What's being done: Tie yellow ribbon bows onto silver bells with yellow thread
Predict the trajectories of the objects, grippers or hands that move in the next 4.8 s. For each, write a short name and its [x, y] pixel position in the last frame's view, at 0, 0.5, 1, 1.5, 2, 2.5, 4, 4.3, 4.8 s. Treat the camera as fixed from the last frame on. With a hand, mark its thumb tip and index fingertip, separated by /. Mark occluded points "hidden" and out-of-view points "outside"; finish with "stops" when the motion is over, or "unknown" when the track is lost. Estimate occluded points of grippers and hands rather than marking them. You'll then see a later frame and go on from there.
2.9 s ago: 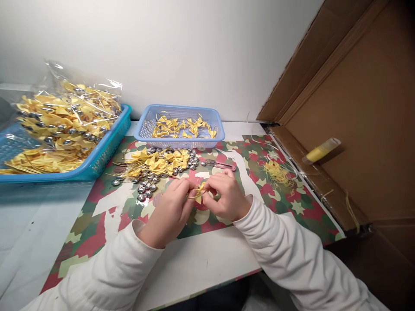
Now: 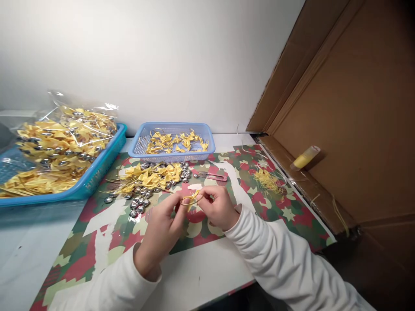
yellow ribbon bow with loop: [194, 199] [190, 204] [187, 196] [185, 198] [184, 199] [185, 199] [189, 204] [188, 209] [189, 209]
pink thread snips: [213, 176] [212, 176] [200, 206] [205, 197] [205, 198] [206, 199] [219, 196] [206, 208] [210, 205]
left hand: [189, 202]/[184, 217] [183, 200]/[180, 217] [183, 202]/[180, 201] [180, 210]/[182, 211] [181, 212]/[186, 214] [182, 212]/[188, 215] [180, 206]/[181, 209] [183, 211]/[187, 213] [186, 207]/[184, 209]
right hand: [195, 199]/[203, 208] [212, 179]/[218, 178] [202, 207]/[210, 212] [208, 198]/[213, 202] [208, 198]/[214, 205] [205, 198]/[213, 205] [197, 200]/[219, 203] [190, 212]/[198, 214] [195, 205]/[201, 214]

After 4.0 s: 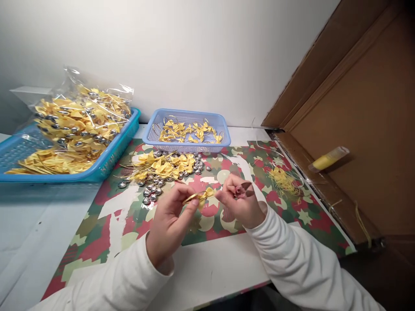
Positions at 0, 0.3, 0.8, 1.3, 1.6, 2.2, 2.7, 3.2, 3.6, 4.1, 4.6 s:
yellow ribbon bow with loop: [205, 196] [204, 201] [205, 201] [202, 200] [205, 197] [208, 198] [205, 205] [195, 188] stops
pink thread snips: [240, 191] [223, 202] [228, 200] [227, 201] [223, 205] [229, 215] [220, 223] [233, 187] [215, 193] stops
left hand: [196, 198]/[197, 200] [198, 203]/[203, 205] [202, 199]/[200, 200] [199, 194]/[197, 193] [200, 201]/[194, 211] [190, 205]/[185, 223] [198, 201]/[196, 196] [199, 193]/[183, 194] [197, 198]/[184, 201] [194, 199]/[183, 204] [195, 199]/[183, 205]
right hand: [216, 193]/[237, 199] [205, 204]/[213, 207] [211, 198]/[216, 207] [208, 197]/[214, 207] [210, 201]/[216, 209] [218, 201]/[220, 209] [211, 204]/[213, 213] [237, 193]/[224, 194] [210, 200]/[215, 193] stops

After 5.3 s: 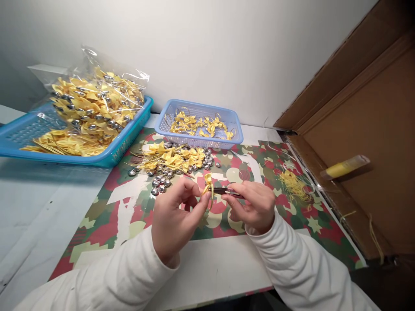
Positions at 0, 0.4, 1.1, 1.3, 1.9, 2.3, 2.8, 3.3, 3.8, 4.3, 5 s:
yellow ribbon bow with loop: [208, 184] [209, 184] [208, 183] [214, 182] [215, 184] [214, 185] [214, 189] [220, 195] [217, 195] stops
pink thread snips: [227, 192] [228, 192] [234, 184] [234, 187] [231, 192] [231, 192] [246, 176] [241, 190] [234, 193] [230, 195] [230, 196]
left hand: [207, 193]/[197, 202] [206, 195]/[197, 203] [209, 194]/[205, 187] [209, 198]/[219, 196] [209, 200]/[218, 203] [209, 200]/[218, 203] [213, 193]/[202, 190] [219, 197]/[210, 199] [217, 196]/[212, 190] [215, 196]/[214, 188] [212, 202]/[218, 192]
right hand: [224, 193]/[228, 192] [223, 194]/[228, 193] [232, 188]/[235, 189] [237, 187]/[234, 194] [230, 191]/[234, 199] [229, 190]/[236, 201] [234, 180]/[245, 188] [232, 184]/[225, 195] [235, 195]/[242, 203] [229, 196]/[241, 205] [226, 197]/[238, 205]

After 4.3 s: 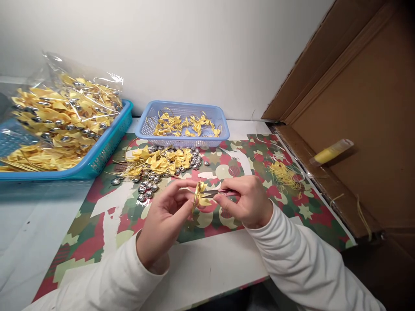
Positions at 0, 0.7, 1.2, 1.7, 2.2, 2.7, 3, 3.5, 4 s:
yellow ribbon bow with loop: [200, 194] [201, 196] [201, 197] [199, 193] [169, 123] hidden hidden hidden hidden
pink thread snips: [219, 194] [219, 195] [218, 194] [224, 182] [237, 163] [239, 161] [245, 165] stops
left hand: [200, 197]/[199, 188] [198, 203]/[203, 192] [199, 202]/[203, 190] [197, 196]/[196, 187] [174, 134]/[177, 128] [190, 119]/[187, 115] [168, 110]/[170, 112] [158, 161]/[158, 160] [196, 185]/[198, 178]
right hand: [215, 194]/[229, 202] [212, 196]/[227, 203] [211, 196]/[225, 203] [220, 184]/[231, 192] [233, 165]/[238, 165] [236, 162]/[238, 162] [214, 175]/[216, 173] [166, 198]/[172, 192] [192, 173]/[196, 180]

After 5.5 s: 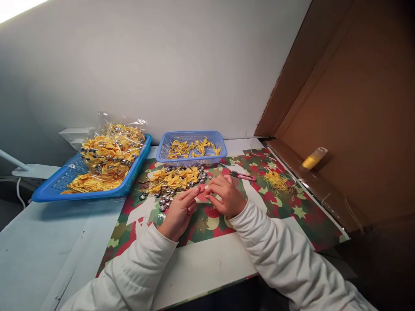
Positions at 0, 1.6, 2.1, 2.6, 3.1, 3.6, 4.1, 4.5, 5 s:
thin yellow thread strand: [203, 191] hidden hidden hidden hidden hidden [206, 206] stops
left hand: [201, 189]/[203, 190] [202, 198]/[200, 204] [211, 190]/[209, 184] [211, 192]/[208, 192] [202, 200]/[200, 203] [206, 200]/[201, 209] [206, 206]/[202, 213] stops

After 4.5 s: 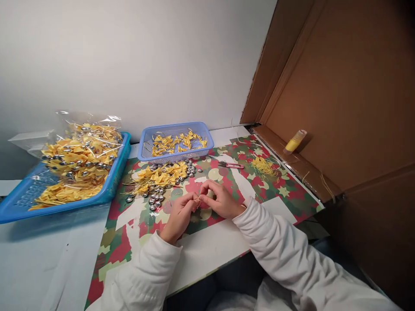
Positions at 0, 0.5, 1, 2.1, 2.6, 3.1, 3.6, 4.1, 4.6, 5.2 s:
left hand: [198, 200]/[194, 210] [197, 199]/[194, 209] [197, 196]/[194, 207] [202, 196]/[199, 206] [197, 193]/[194, 204] [197, 193]/[194, 204] [192, 192]/[189, 202] [193, 193]/[192, 201] [202, 199]/[202, 207] [191, 194]/[190, 207]
right hand: [200, 196]/[203, 198] [200, 199]/[199, 200] [201, 195]/[203, 199] [201, 196]/[205, 202] [211, 193]/[209, 202] [205, 197]/[206, 204] [208, 198]/[210, 204] [209, 199]/[210, 204] [207, 201]/[208, 205] [206, 198]/[207, 199]

